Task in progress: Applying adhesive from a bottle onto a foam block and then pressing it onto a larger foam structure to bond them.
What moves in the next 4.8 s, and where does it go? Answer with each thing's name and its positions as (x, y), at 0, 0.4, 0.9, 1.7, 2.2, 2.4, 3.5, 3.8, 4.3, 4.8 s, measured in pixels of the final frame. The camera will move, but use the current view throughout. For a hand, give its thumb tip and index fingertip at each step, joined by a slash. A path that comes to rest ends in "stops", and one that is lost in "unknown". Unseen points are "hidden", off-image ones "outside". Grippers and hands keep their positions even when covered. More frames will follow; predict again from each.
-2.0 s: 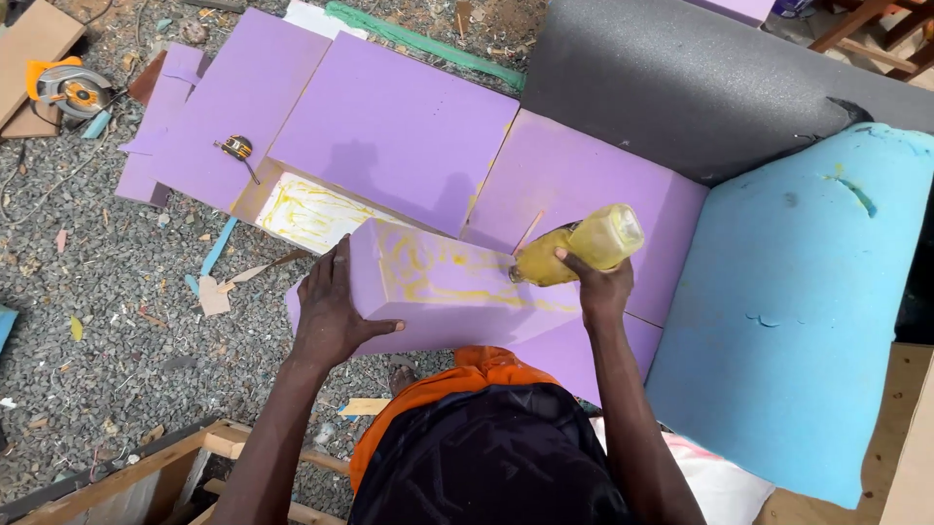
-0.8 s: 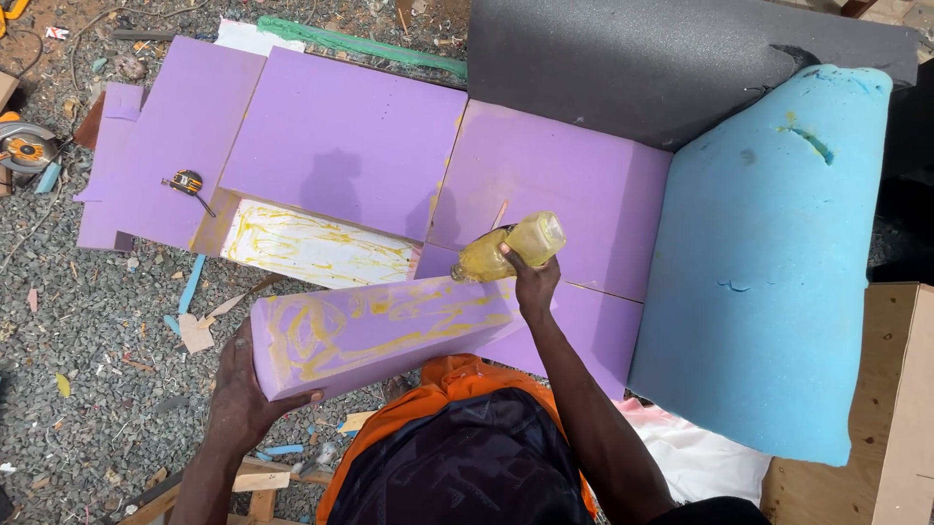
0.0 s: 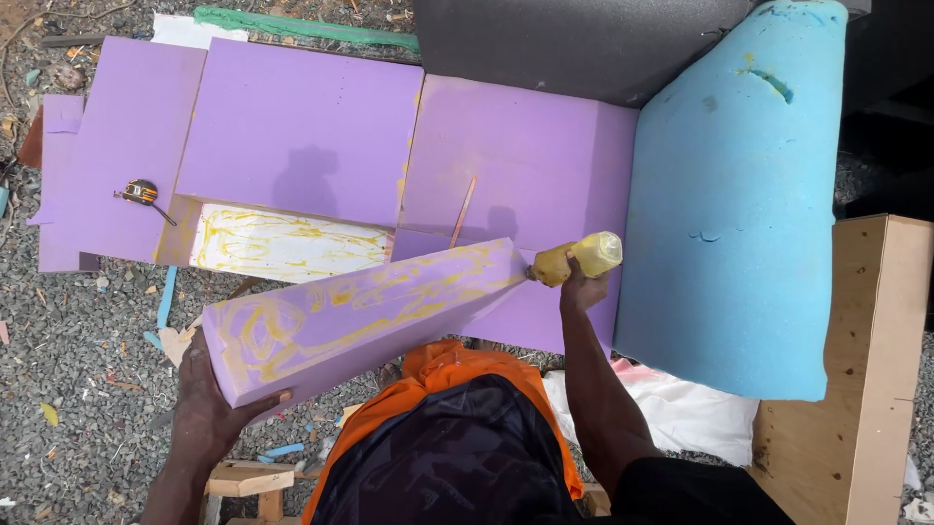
long purple foam block: (368, 321) (366, 326) (367, 341) (345, 317) (332, 311) (363, 296) (505, 226) (443, 230) (414, 240) (415, 257)
plastic bottle of yellow adhesive: (575, 260) (562, 239) (553, 228) (591, 285) (641, 262) (662, 237) (664, 198) (541, 205) (499, 106) (398, 131)
left hand: (278, 400)/(195, 329) (285, 407)/(216, 333) (285, 423)/(235, 359) (272, 347)/(186, 322) (181, 375)/(166, 392) (192, 378)/(190, 371) (469, 335)/(447, 265) (517, 331)/(423, 237) (440, 313)/(375, 248) (438, 321)/(376, 255)
right hand: (570, 251)/(595, 257) (554, 235)/(572, 231) (548, 221)/(567, 215) (599, 278)/(604, 289) (665, 264)/(641, 256) (689, 235)/(662, 220) (726, 183)/(689, 155) (599, 186)/(565, 153) (460, 178)/(520, 75) (362, 163)/(436, 93)

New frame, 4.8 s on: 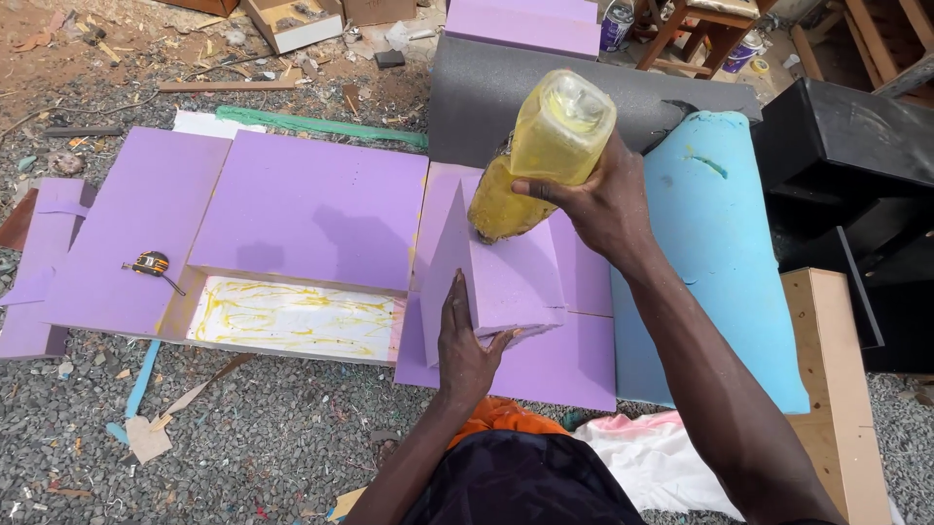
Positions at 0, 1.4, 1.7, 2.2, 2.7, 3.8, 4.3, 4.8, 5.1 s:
long purple foam block: (493, 277) (495, 253) (497, 258) (501, 258) (492, 245) (513, 264) (469, 251) (403, 278) (388, 288)
plastic bottle of yellow adhesive: (540, 157) (605, 207) (606, 187) (622, 184) (593, 241) (569, 116) (676, 186) (539, 230) (515, 246)
left hand: (513, 333)/(461, 277) (511, 319)/(463, 266) (511, 328)/(462, 274) (513, 330)/(465, 275) (509, 314)/(464, 261) (519, 324)/(477, 269) (477, 312)/(424, 271) (392, 363)/(374, 347) (379, 363)/(362, 348)
right hand: (514, 179)/(566, 134) (590, 227)/(636, 210) (574, 201)/(631, 193) (593, 206)/(646, 190) (573, 263)/(617, 243) (553, 129)/(588, 117) (655, 191)/(692, 178) (544, 225)/(566, 223) (522, 240)/(537, 241)

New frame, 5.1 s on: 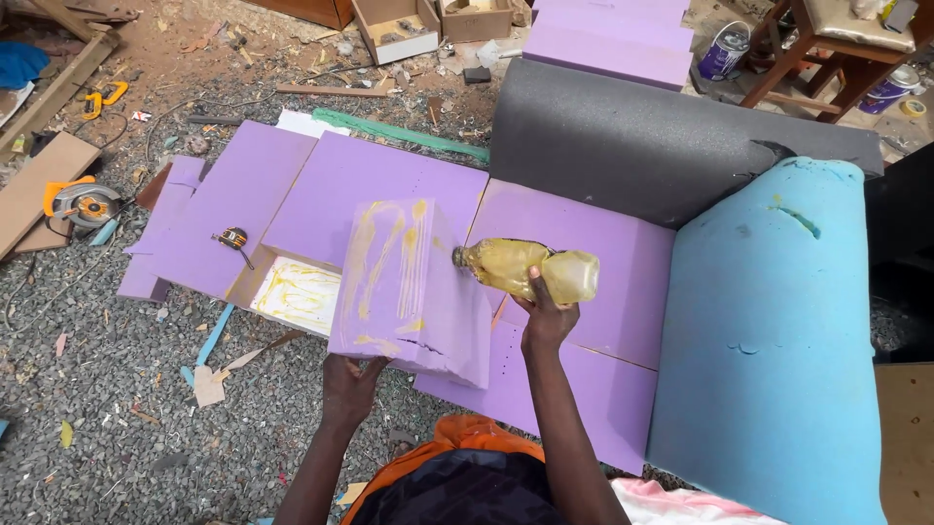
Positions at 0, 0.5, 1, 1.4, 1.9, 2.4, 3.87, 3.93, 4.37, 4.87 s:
long purple foam block: (406, 289) (372, 291) (356, 330) (360, 323) (358, 319) (346, 327) hidden hidden hidden (348, 343)
plastic bottle of yellow adhesive: (527, 270) (500, 317) (428, 271) (414, 254) (379, 232) (490, 233) (471, 256) (485, 261) (490, 267) (498, 333)
left hand: (381, 359)/(370, 341) (348, 370)/(332, 352) (337, 401)/(313, 389) (346, 395)/(324, 386) (344, 388)/(328, 382) (311, 403)/(299, 396) unknown
right hand: (532, 265)/(553, 269) (497, 315)/(524, 305) (416, 271)/(452, 255) (412, 251)/(440, 241) (377, 229)/(410, 215) (497, 243)/(511, 216) (480, 231)/(464, 234) (486, 232)/(471, 237) (478, 244)/(468, 259) (499, 281)/(500, 305)

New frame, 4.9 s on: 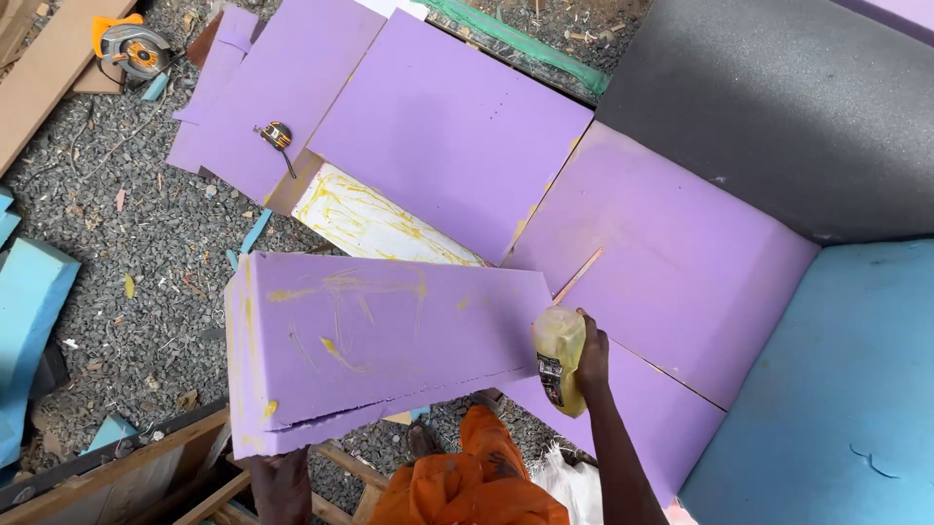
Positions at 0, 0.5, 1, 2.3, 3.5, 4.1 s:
long purple foam block: (382, 343) (373, 335) (404, 270) (492, 251) (372, 244) (398, 279)
plastic bottle of yellow adhesive: (560, 360) (670, 405) (458, 495) stops
left hand: (307, 441)/(287, 475) (300, 406)/(289, 395) (446, 348)/(381, 327) (341, 291)/(347, 292) (281, 216)/(263, 212) (270, 132)/(280, 117)
right hand: (581, 306)/(573, 327) (624, 366)/(643, 367) (454, 427)/(470, 428) (564, 318)/(605, 330) (419, 315)/(420, 319) (423, 319)/(425, 329)

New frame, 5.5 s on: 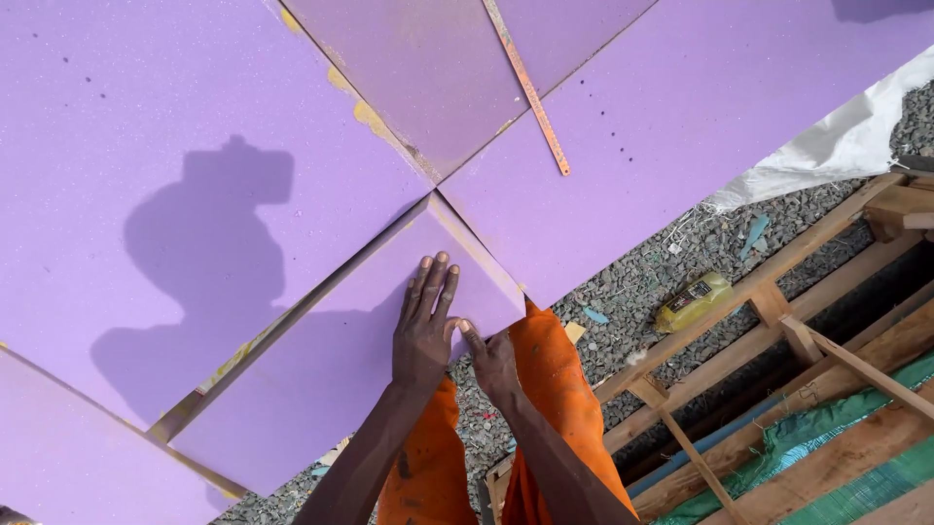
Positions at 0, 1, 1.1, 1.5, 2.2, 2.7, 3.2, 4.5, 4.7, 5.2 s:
long purple foam block: (343, 350) (348, 365) (350, 365) (343, 354) (321, 363) (279, 412) (262, 423) (247, 437) (241, 431) (243, 430)
left hand: (460, 322)/(456, 270) (297, 462)/(321, 413) (289, 462)/(312, 411) (286, 452)/(313, 405) (277, 439)/(314, 396) (259, 439)/(306, 429) (252, 438)/(276, 436) (213, 454)/(252, 442) (215, 460)/(251, 446) (219, 460)/(252, 447)
right hand: (463, 327)/(477, 326) (456, 310)/(450, 296) (449, 316)/(447, 295) (440, 315)/(446, 293) (410, 350)/(430, 366) (230, 512)/(227, 509) (234, 504)/(225, 506) (204, 467)/(170, 465) (205, 463)/(163, 458) (193, 462)/(166, 454)

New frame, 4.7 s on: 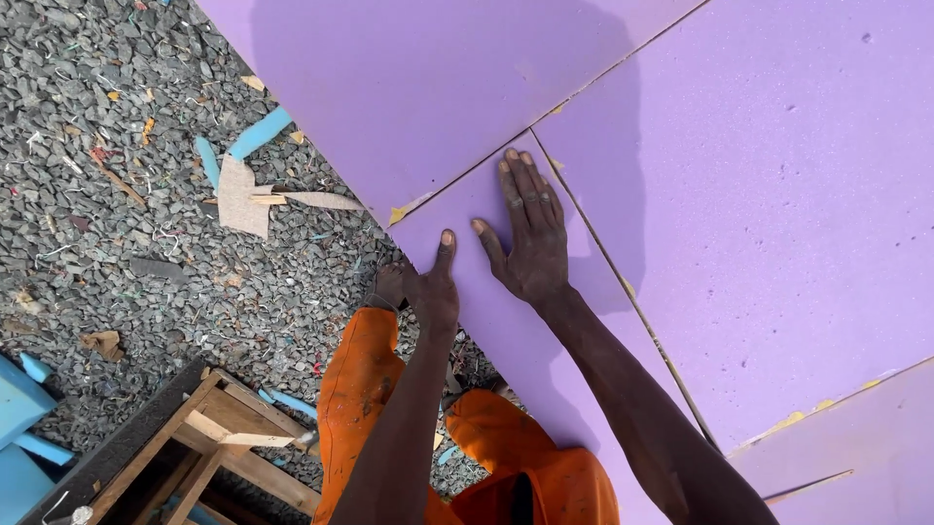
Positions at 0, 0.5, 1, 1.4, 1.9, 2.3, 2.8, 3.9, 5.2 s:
long purple foam block: (569, 328) (571, 331) (564, 345) (563, 326) (588, 326) (591, 321) (585, 323) (581, 365) (655, 440)
left hand: (456, 213)/(437, 230) (456, 220)/(435, 230) (478, 287)/(482, 252) (508, 133)/(522, 85) (515, 156)/(521, 84) (537, 167)/(524, 78) (536, 154)/(530, 76) (603, 480)/(613, 469) (653, 496)/(658, 474)
right hand: (476, 223)/(499, 170) (482, 208)/(494, 165) (487, 220)/(515, 168) (479, 215)/(503, 173) (483, 204)/(502, 167) (497, 222)/(523, 180) (492, 213)/(516, 172) (579, 477)/(545, 462) (652, 480)/(628, 466)

